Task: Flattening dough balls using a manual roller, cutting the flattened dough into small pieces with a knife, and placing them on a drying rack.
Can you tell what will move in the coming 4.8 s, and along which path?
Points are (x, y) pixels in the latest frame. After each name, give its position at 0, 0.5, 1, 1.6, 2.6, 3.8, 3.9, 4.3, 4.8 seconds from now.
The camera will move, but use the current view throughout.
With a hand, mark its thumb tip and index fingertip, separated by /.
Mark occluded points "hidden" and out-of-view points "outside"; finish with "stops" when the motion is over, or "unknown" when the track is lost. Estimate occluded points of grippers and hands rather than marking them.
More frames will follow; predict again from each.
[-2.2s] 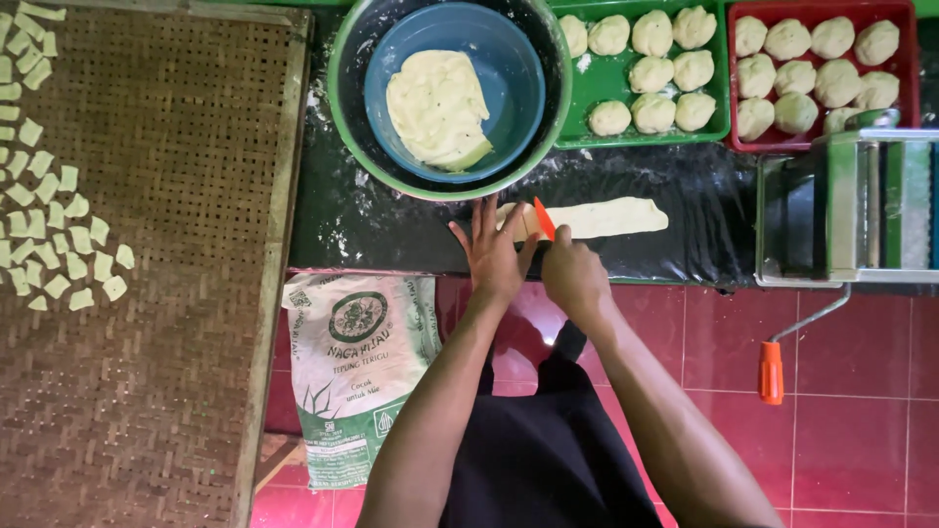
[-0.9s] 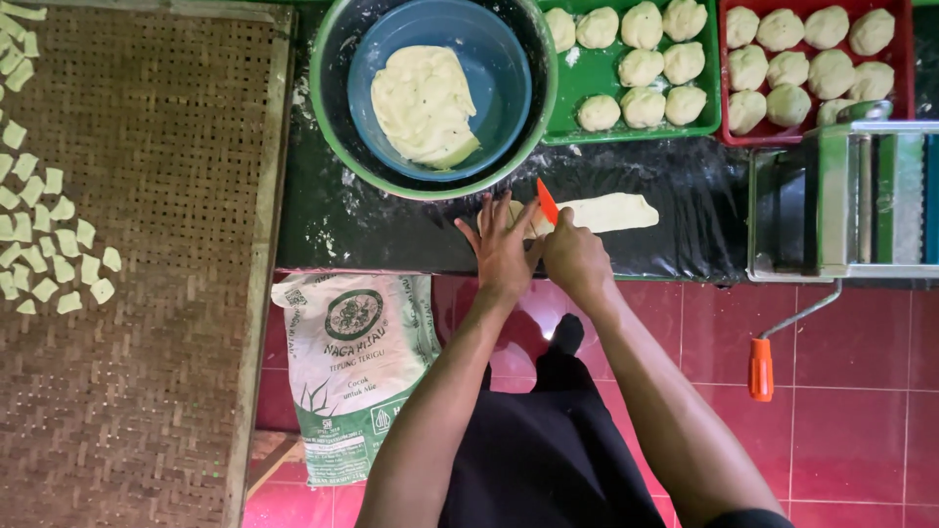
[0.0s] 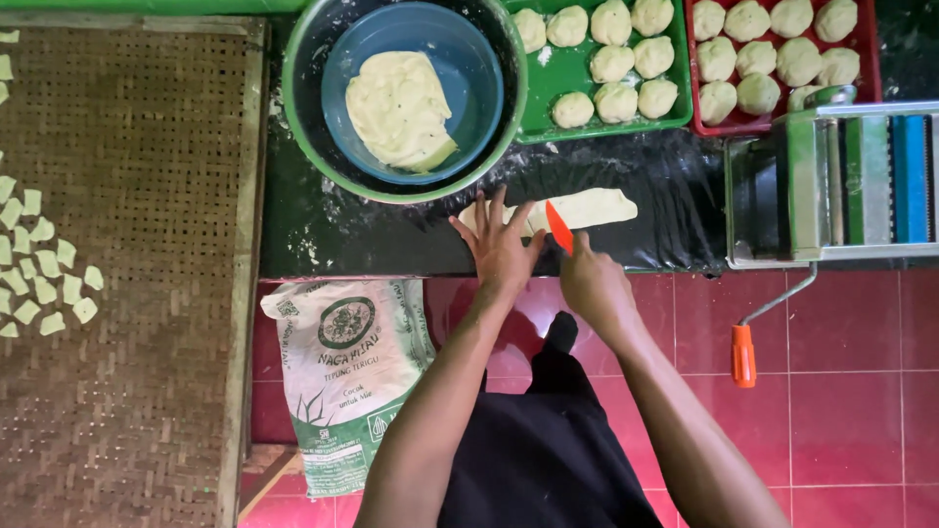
orange plastic knife: (566, 242) (547, 214) (563, 248) (561, 217) (574, 247) (569, 213) (575, 226) (596, 264) (575, 208)
right hand: (577, 266)/(580, 251) (549, 234)/(563, 222) (572, 272)/(579, 258) (572, 238)/(577, 224) (582, 273)/(589, 256) (582, 234)/(583, 220) (589, 247)/(590, 230) (601, 283)/(607, 276) (584, 226)/(588, 211)

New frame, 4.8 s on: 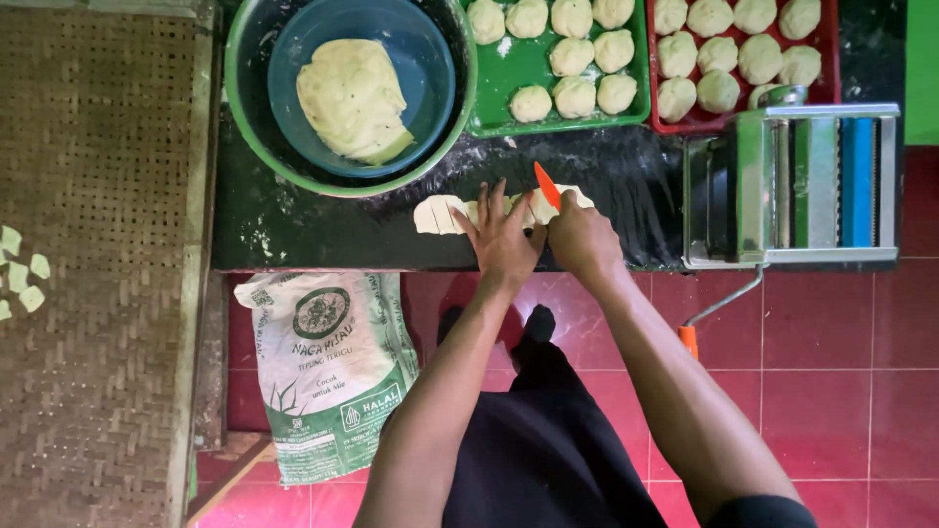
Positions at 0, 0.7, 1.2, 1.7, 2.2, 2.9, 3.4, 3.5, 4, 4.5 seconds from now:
orange plastic knife: (555, 201) (575, 246) (576, 209) (563, 198) (575, 235) (579, 210) (572, 204) (573, 208) (620, 257) (623, 192)
left hand: (538, 224)/(530, 197) (543, 222)/(531, 195) (549, 222)/(539, 193) (552, 220)/(536, 193) (552, 222)/(536, 194) (560, 216)/(552, 191) (564, 217)/(553, 192) (566, 218)/(554, 193) (560, 220)/(554, 194) (554, 210)/(558, 187)
right hand: (563, 220)/(568, 205) (586, 270)/(590, 254) (582, 231)/(588, 222) (563, 221)/(578, 208) (582, 258)/(589, 245) (587, 231)/(593, 221) (571, 221)/(585, 221) (576, 229)/(583, 224) (622, 279)/(631, 273) (630, 229)/(638, 200)

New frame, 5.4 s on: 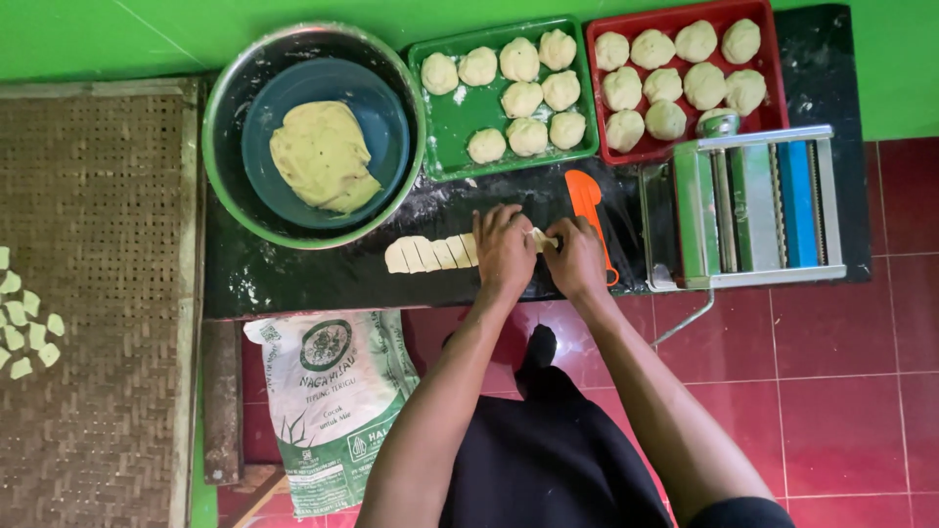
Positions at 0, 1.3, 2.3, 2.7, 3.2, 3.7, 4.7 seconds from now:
small tapered dough piece: (550, 241) (301, 303) (188, 328) (148, 335) (85, 337) outside (18, 292)
small flat dough piece: (536, 238) (288, 314) (57, 327) (11, 341) (23, 331) (44, 312) (44, 312)
left hand: (530, 238)/(529, 233) (280, 321)/(273, 314) (66, 335)/(38, 331) (2, 335)/(2, 336) (9, 343)/(5, 334) (29, 339)/(33, 338) (93, 394)/(88, 391)
right hand: (547, 248)/(551, 236) (316, 297)/(318, 291) (201, 323)/(201, 318) (157, 332)/(166, 327) (94, 334)/(102, 329) outside/(3, 306) (11, 275)/(14, 280)

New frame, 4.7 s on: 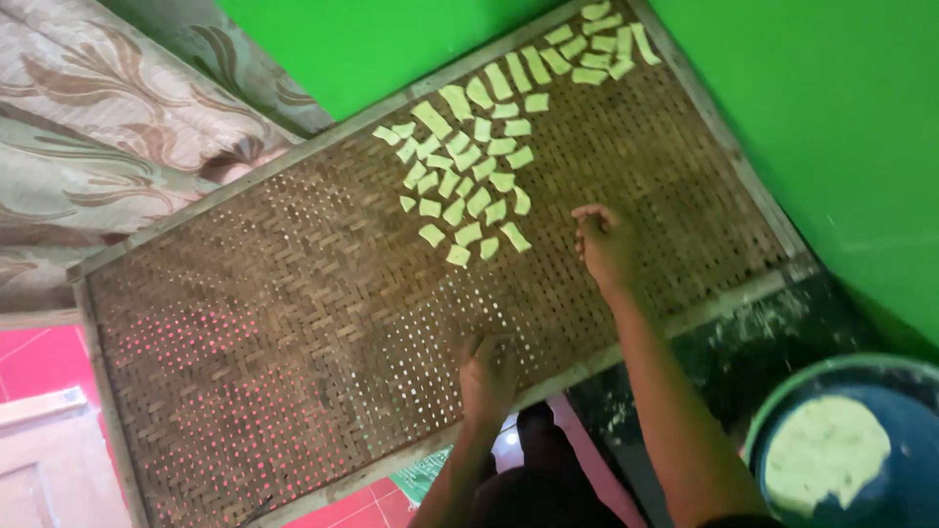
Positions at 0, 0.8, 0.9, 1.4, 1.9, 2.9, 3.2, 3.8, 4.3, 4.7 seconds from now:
small flat dough piece: outside outside outside outside outside outside outside (647, 449) (592, 264) (539, 168)
small flat dough piece: hidden outside outside outside outside outside outside (564, 462) (536, 371) (533, 341)
left hand: (510, 351)/(511, 345) outside outside outside outside outside outside (553, 444)/(555, 428) (528, 368)/(528, 358) (523, 345)/(525, 331)
right hand: (583, 219)/(574, 218) outside outside outside outside outside outside (657, 438)/(658, 433) (599, 264)/(601, 258) (553, 173)/(550, 168)

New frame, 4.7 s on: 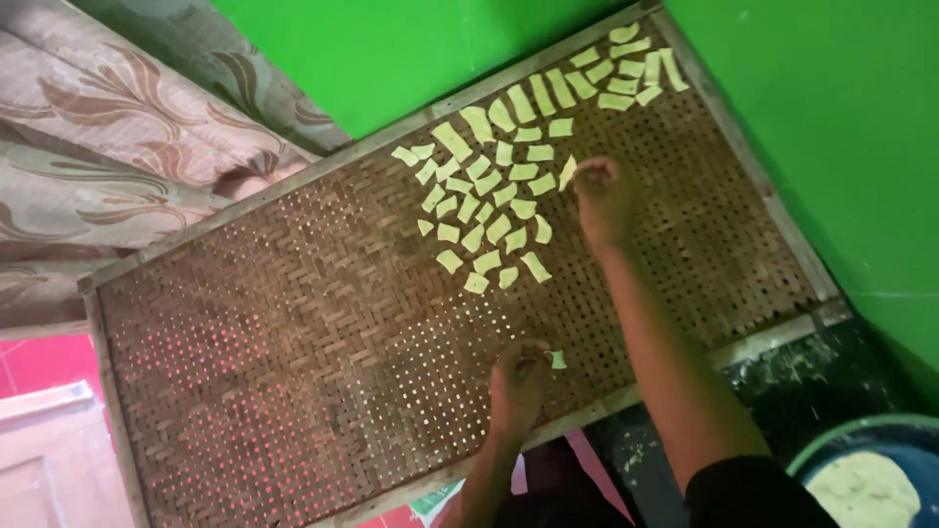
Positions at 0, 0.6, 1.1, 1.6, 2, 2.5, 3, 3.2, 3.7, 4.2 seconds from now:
small flat dough piece: (566, 173) (581, 153) stops
small flat dough piece: (556, 359) (560, 317) (558, 229) (548, 195) (563, 192) stops
left hand: (546, 361)/(547, 347) (553, 316)/(555, 308) (540, 223)/(539, 217) (533, 200)/(538, 197) (516, 194)/(525, 207) (556, 253)/(546, 248) (621, 466)/(627, 461) outside outside outside
right hand: (581, 179)/(578, 173) (598, 178)/(600, 166) (571, 226)/(571, 227) (569, 194)/(567, 184) (561, 199)/(566, 194) (626, 271)/(620, 249) (686, 474)/(678, 453) outside outside outside

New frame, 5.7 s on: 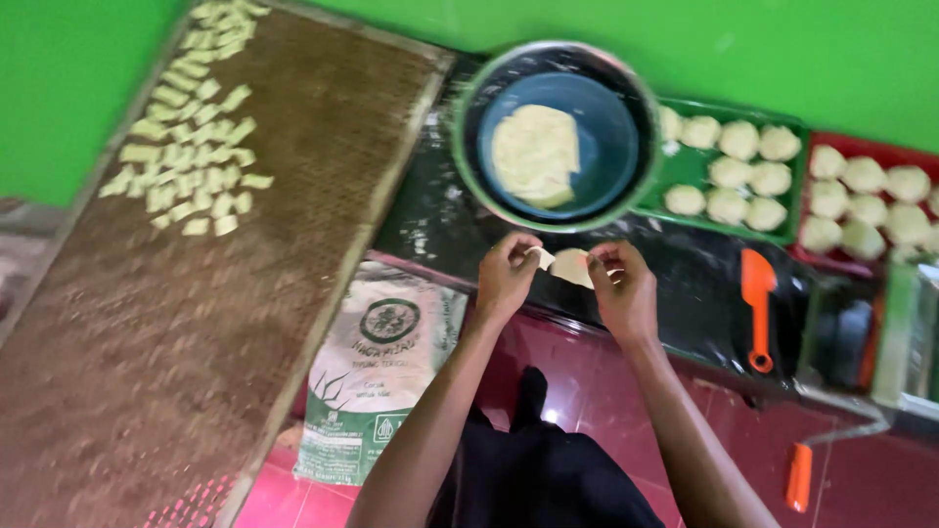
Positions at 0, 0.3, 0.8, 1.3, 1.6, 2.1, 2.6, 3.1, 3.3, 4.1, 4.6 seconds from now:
small flat dough piece: (597, 267) (446, 242) (313, 177) (254, 134) (276, 148) (265, 147) stops
small flat dough piece: (541, 258) (407, 261) (321, 277) (307, 265) (308, 256) (285, 181) (271, 177) stops
left hand: (535, 258)/(538, 248) (399, 262)/(397, 250) (312, 275)/(313, 270) (299, 266)/(303, 262) (302, 256)/(305, 252) (276, 188)/(274, 180) (266, 192)/(266, 190) (275, 194)/(260, 182) (284, 194)/(279, 198) (471, 334)/(474, 326) (547, 368)/(551, 361)
right hand: (590, 264)/(591, 259) (457, 243)/(458, 240) (332, 175)/(325, 170) (273, 135)/(274, 131) (298, 146)/(299, 142) (293, 170)/(300, 175) (278, 172)/(278, 166) (266, 147)/(249, 141) (293, 159)/(279, 150) (520, 323)/(508, 313) (620, 330)/(628, 301)

